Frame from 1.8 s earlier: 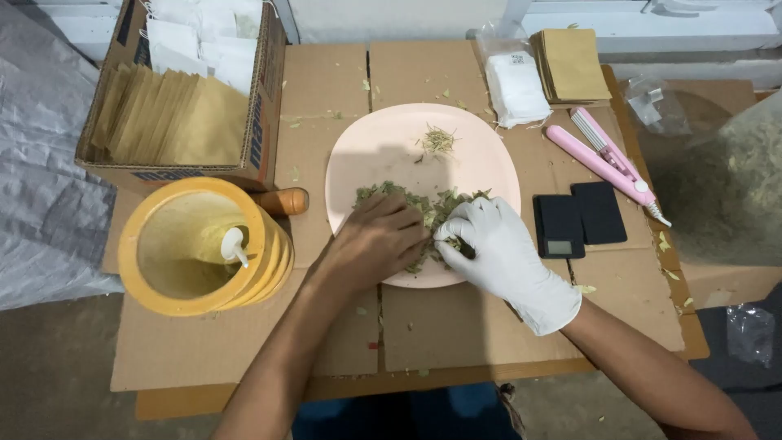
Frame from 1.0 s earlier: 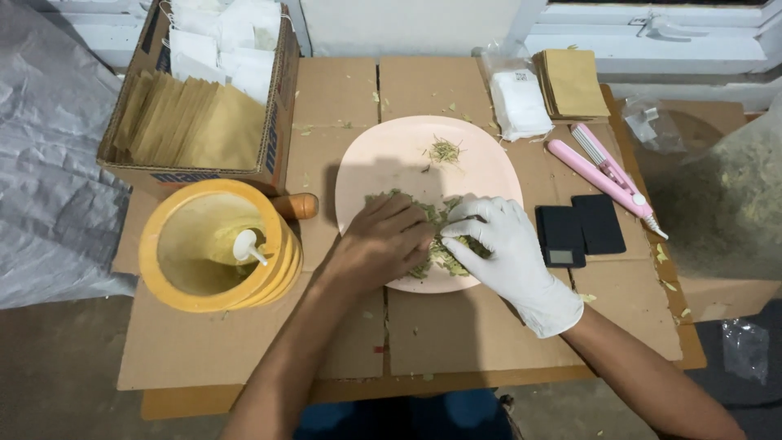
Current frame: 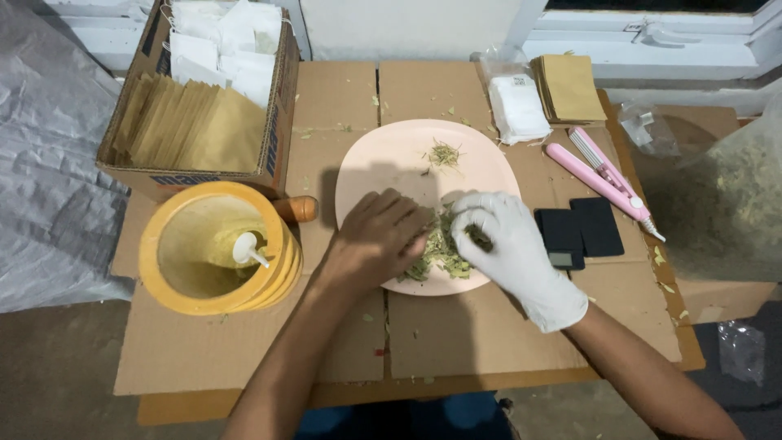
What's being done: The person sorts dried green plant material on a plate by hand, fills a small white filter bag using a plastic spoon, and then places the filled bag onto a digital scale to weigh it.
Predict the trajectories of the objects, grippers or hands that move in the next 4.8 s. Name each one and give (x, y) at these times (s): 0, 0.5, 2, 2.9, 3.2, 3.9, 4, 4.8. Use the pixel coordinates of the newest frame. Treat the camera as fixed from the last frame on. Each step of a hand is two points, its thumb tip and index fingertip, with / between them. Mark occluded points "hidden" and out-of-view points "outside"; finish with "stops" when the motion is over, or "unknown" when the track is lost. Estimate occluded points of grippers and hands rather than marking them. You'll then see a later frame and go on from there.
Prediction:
left hand: (430, 232)/(424, 223) (423, 220)/(417, 211) (431, 245)/(420, 236) (432, 243)/(424, 240) stops
right hand: (452, 232)/(457, 228) (452, 150)/(463, 146) (445, 246)/(455, 242) (443, 242)/(455, 243) (448, 242)/(459, 243) (449, 245)/(461, 246) (450, 245)/(460, 247) (448, 243)/(461, 240)

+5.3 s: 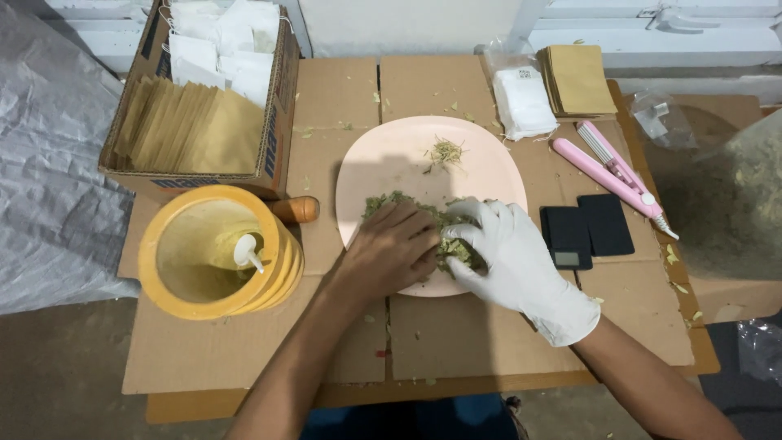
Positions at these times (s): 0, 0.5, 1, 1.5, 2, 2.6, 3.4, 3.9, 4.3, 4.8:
left hand: (435, 239)/(432, 245) (438, 235)/(432, 241) (423, 232)/(423, 232) (423, 233)/(418, 236) (391, 229)/(397, 219) (394, 224)/(392, 219) (411, 227)/(405, 218) (421, 227)/(421, 221) (426, 226)/(426, 223) (436, 229)/(438, 224)
right hand: (447, 255)/(452, 235) (448, 248)/(454, 243) (457, 165)/(467, 162) (449, 135)/(460, 133) (454, 153)/(460, 150) (426, 209)/(426, 207) (415, 216)/(422, 210) (425, 221)/(440, 216) (448, 238)/(437, 220) (443, 230)/(446, 223)

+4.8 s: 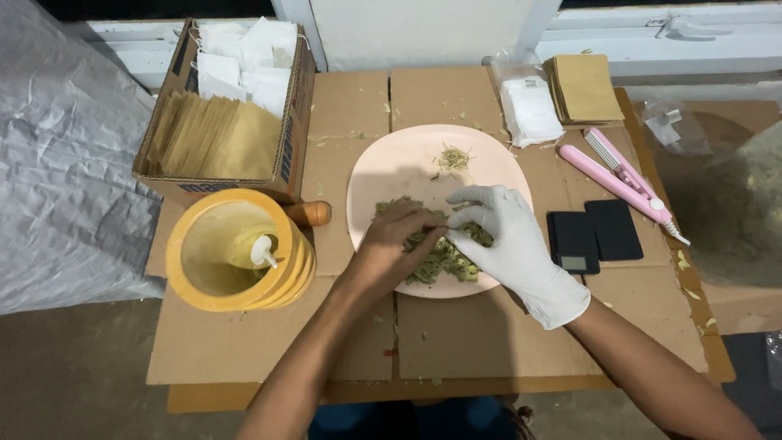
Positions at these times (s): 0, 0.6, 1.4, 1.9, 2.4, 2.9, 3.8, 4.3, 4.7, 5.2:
left hand: (441, 232)/(443, 227) (436, 228)/(439, 223) (438, 224)/(435, 220) (422, 219)/(419, 215) (423, 223)/(422, 214) (432, 231)/(433, 199) (488, 202)/(501, 174) (530, 142)/(549, 111) (524, 137)/(543, 106) (523, 137)/(543, 113)
right hand: (449, 233)/(452, 226) (468, 229)/(462, 221) (448, 225)/(449, 218) (464, 157)/(468, 153) (452, 145)/(463, 155) (388, 144)/(375, 128) (551, 150)/(551, 134) (548, 136)/(551, 135) (544, 134)/(549, 133) (555, 130)/(558, 129)

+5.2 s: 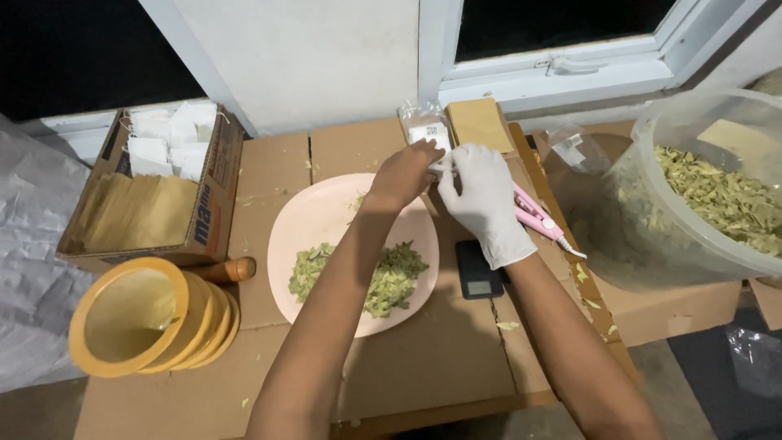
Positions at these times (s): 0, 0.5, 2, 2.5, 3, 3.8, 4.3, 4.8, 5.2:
small white filter bag: (437, 166) (424, 182) (330, 239) (335, 233) (352, 243) (331, 241) (339, 258) (341, 264) (344, 262)
left hand: (430, 179)/(445, 156) (423, 200)/(425, 196) (330, 256)/(333, 254) (333, 257)/(329, 248) (333, 263)/(330, 250) (318, 257)/(316, 253) (325, 271)/(327, 239) (349, 282)/(344, 244) (341, 275)/(338, 241)
right hand: (444, 173)/(449, 171) (452, 171)/(448, 164) (337, 263)/(338, 249) (348, 261)/(346, 254) (339, 263)/(331, 259) (348, 267)/(338, 261) (360, 263)/(356, 254) (330, 287)/(330, 276) (345, 258)/(345, 271)

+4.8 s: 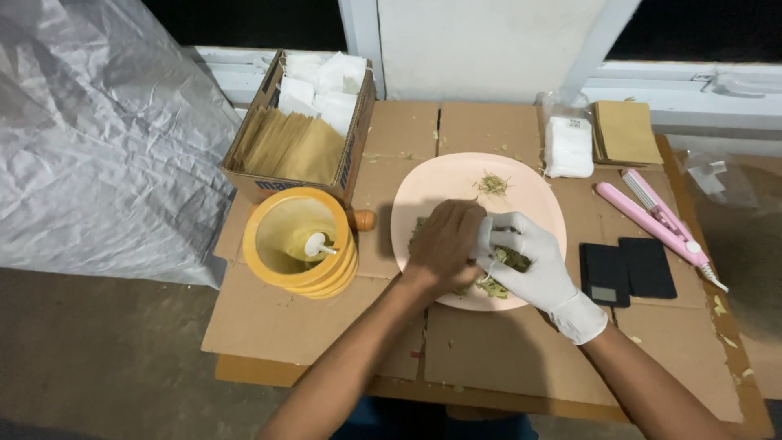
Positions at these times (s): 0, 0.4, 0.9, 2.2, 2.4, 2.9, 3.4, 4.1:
small white filter bag: (483, 236) (487, 234) (488, 237) (496, 236) (500, 240) (497, 242) (498, 245) (486, 258)
left hand: (476, 256)/(486, 217) (473, 247)/(485, 214) (480, 263)/(487, 215) (487, 254)/(489, 228) (499, 253)/(493, 239) (479, 243)/(491, 234) (495, 242)/(493, 237) (484, 255)/(484, 242)
right hand: (474, 255)/(479, 245) (494, 231)/(492, 244) (490, 238)/(476, 237) (478, 244)/(468, 220) (489, 249)/(480, 199) (482, 260)/(480, 194) (488, 267)/(494, 194) (480, 261)/(499, 189)

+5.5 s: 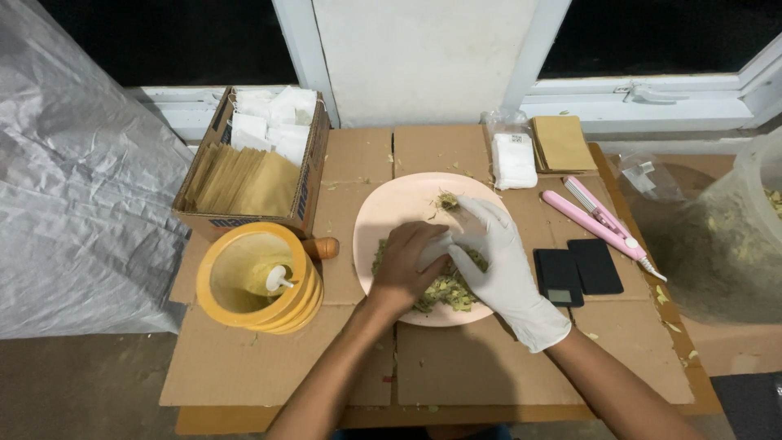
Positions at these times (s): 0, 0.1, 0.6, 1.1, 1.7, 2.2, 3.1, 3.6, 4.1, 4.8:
white plastic spoon: (280, 280) (280, 280) (280, 280) (296, 260) (321, 229) (448, 229) (490, 229) (466, 262) (449, 264) (465, 247)
small white filter bag: (434, 251) (435, 249) (419, 230) (449, 252) (425, 250) (405, 248) (408, 247) (413, 250) stops
left hand: (446, 261)/(446, 229) (446, 259)/(445, 230) (434, 234)/(422, 211) (405, 251)/(402, 233) (414, 275)/(419, 267) (420, 253)/(412, 227) (424, 260)/(418, 228) (424, 264)/(423, 229) stops
right hand: (453, 245)/(459, 198) (453, 243)/(457, 198) (449, 226)/(437, 223) (257, 292)/(280, 284) (354, 236)/(359, 234) (482, 242)/(471, 231) (510, 230)/(507, 227) (480, 254)/(494, 258) (465, 258)/(476, 260) (483, 245)/(488, 246)

